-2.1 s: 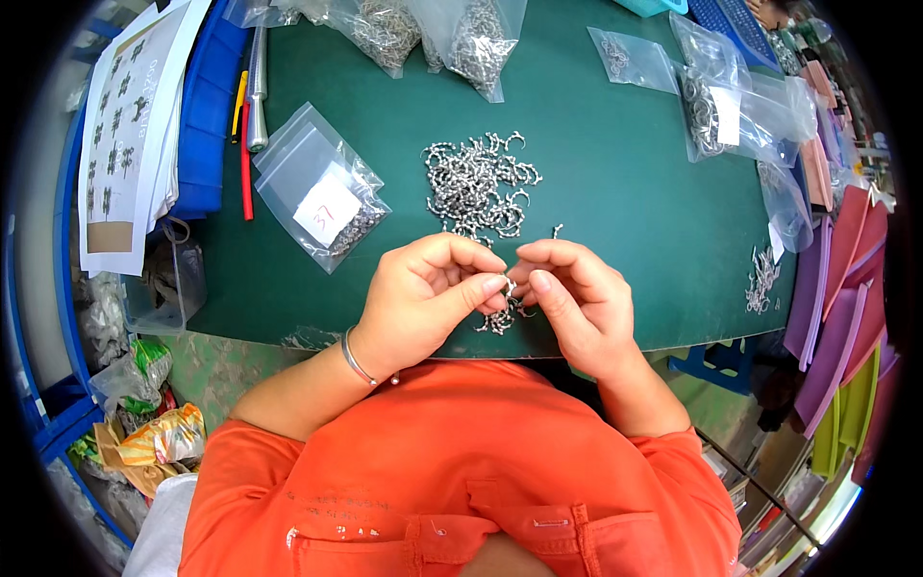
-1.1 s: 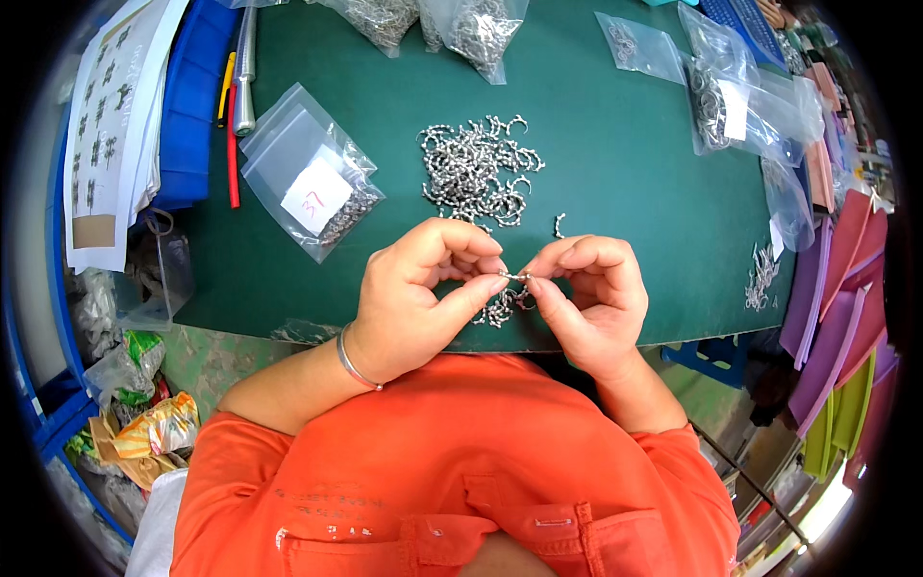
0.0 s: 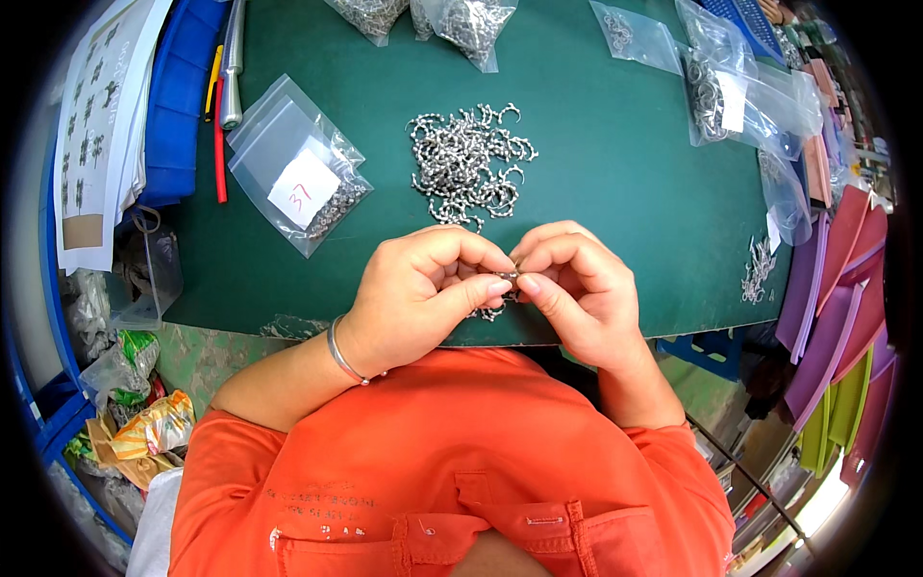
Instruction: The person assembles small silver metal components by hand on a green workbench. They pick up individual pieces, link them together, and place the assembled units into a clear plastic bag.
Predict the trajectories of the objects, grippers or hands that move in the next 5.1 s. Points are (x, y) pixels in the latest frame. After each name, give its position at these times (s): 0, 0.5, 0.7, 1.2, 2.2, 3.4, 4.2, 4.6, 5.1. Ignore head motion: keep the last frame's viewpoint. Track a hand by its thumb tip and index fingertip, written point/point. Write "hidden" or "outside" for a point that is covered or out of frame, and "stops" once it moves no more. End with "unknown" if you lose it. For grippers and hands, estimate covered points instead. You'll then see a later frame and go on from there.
curved silver metal piece: hidden hidden hidden hidden (540, 213) (517, 241) hidden hidden hidden
curved silver metal piece: hidden hidden hidden hidden (556, 184) (556, 184) (526, 189) (531, 212) (541, 254)
left hand: (497, 285)/(503, 268) (498, 284)/(493, 247) (482, 302)/(486, 289) (468, 287)/(476, 266) (484, 209)/(491, 192) (502, 248)/(506, 219) (491, 285)/(498, 271) (514, 241)/(509, 225) (511, 260)/(513, 241)
right hand: (523, 279)/(527, 270) (523, 286)/(548, 261) (529, 294)/(533, 285) (525, 207)/(531, 188) (563, 199)/(572, 191) (534, 248)/(558, 212) (535, 195)/(537, 183) (529, 236)/(540, 229) (542, 258)/(566, 231)

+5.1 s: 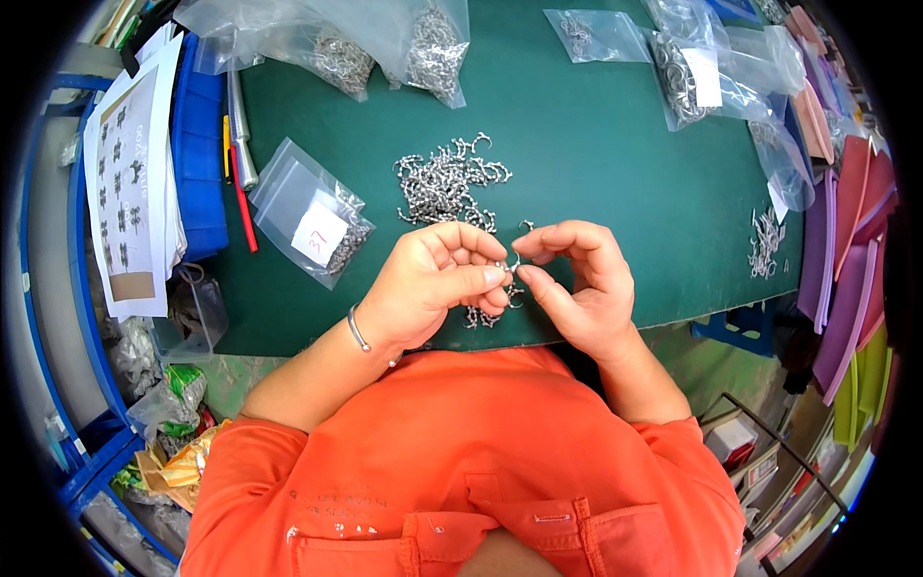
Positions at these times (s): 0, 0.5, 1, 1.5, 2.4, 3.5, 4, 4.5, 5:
curved silver metal piece: (526, 224) (524, 226) (507, 269) (508, 285) hidden hidden hidden hidden hidden
curved silver metal piece: hidden hidden hidden hidden hidden hidden (513, 231) (502, 278) (487, 271)
left hand: (496, 272)/(498, 255) (487, 297)/(482, 276) (488, 257)/(494, 261) (488, 298)/(483, 295) (491, 264)/(491, 248) (471, 283)/(480, 275) (481, 258)/(486, 235) (487, 276)/(491, 272) (470, 271)/(472, 263)
right hand: (526, 266)/(541, 240) (530, 239)/(533, 223) (510, 278)/(538, 231) (522, 278)/(519, 266) (512, 266)/(521, 259) (501, 223)/(505, 208) (524, 237)/(525, 225) (520, 275)/(519, 266) (511, 214)/(515, 201)

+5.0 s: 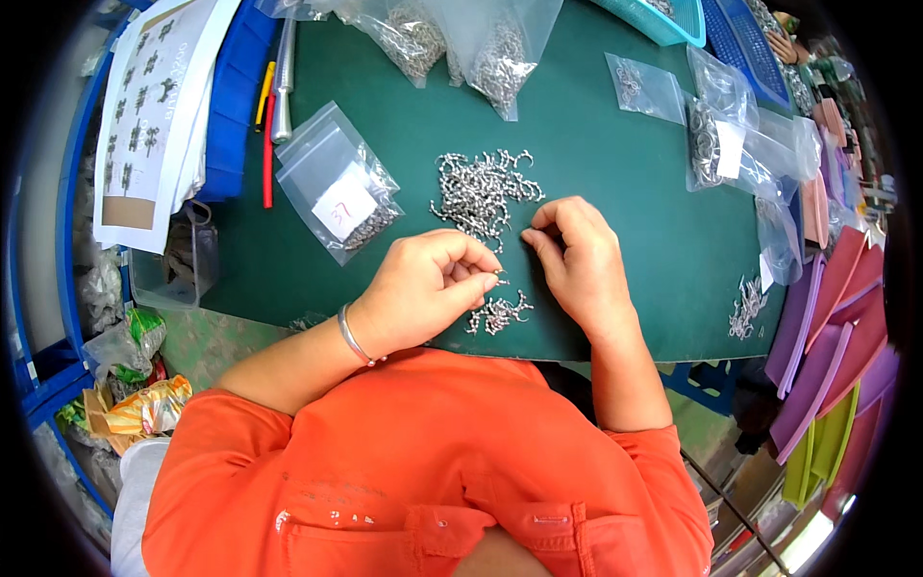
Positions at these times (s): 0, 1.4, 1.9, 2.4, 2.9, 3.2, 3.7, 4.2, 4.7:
curved silver metal piece: hidden (546, 273) (536, 279) (520, 290) (512, 295) (516, 296) hidden hidden hidden
curved silver metal piece: hidden hidden hidden hidden (500, 250) (500, 250) (500, 250) (502, 256) (511, 270)
left hand: (486, 278)/(489, 272) (464, 267)/(463, 262) (483, 255)/(491, 241) (505, 289)/(505, 284) (491, 299)/(493, 291) (493, 296)/(493, 272) (466, 315)/(468, 315) (483, 274)/(492, 256) (494, 270)/(498, 256)
right hand: (533, 234)/(541, 222) (695, 25)/(687, 15) (542, 281)/(548, 267) (515, 296)/(535, 270) (519, 305)/(517, 291) (523, 306)/(541, 276) (516, 277)/(513, 268) (516, 264)/(513, 256) (519, 280)/(538, 256)

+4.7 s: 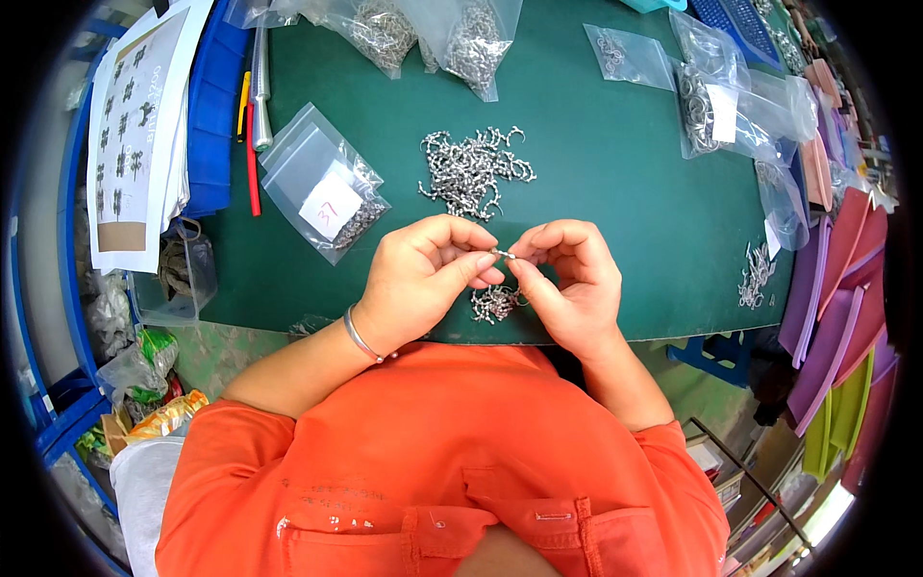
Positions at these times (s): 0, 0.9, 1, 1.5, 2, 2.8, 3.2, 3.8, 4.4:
curved silver metal piece: hidden hidden hidden (513, 237) (530, 245) (500, 256) (519, 225) hidden hidden
curved silver metal piece: hidden hidden hidden (494, 225) (494, 225) (494, 225) (494, 225) (494, 225) (512, 254)
left hand: (487, 255)/(491, 240) (478, 259)/(478, 243) (472, 255)/(470, 237) (473, 257)/(470, 228) (493, 290)/(493, 269) (482, 250)/(488, 240) (476, 244)/(485, 243) (443, 235)/(446, 212) (497, 257)/(496, 248)
right hand: (515, 264)/(531, 237) (515, 257)/(511, 249) (512, 238)/(501, 223) (524, 241)/(528, 226) (532, 254)/(553, 229) (510, 258)/(512, 248) (527, 222)/(527, 213) (558, 133)/(551, 114) (529, 256)/(528, 252)

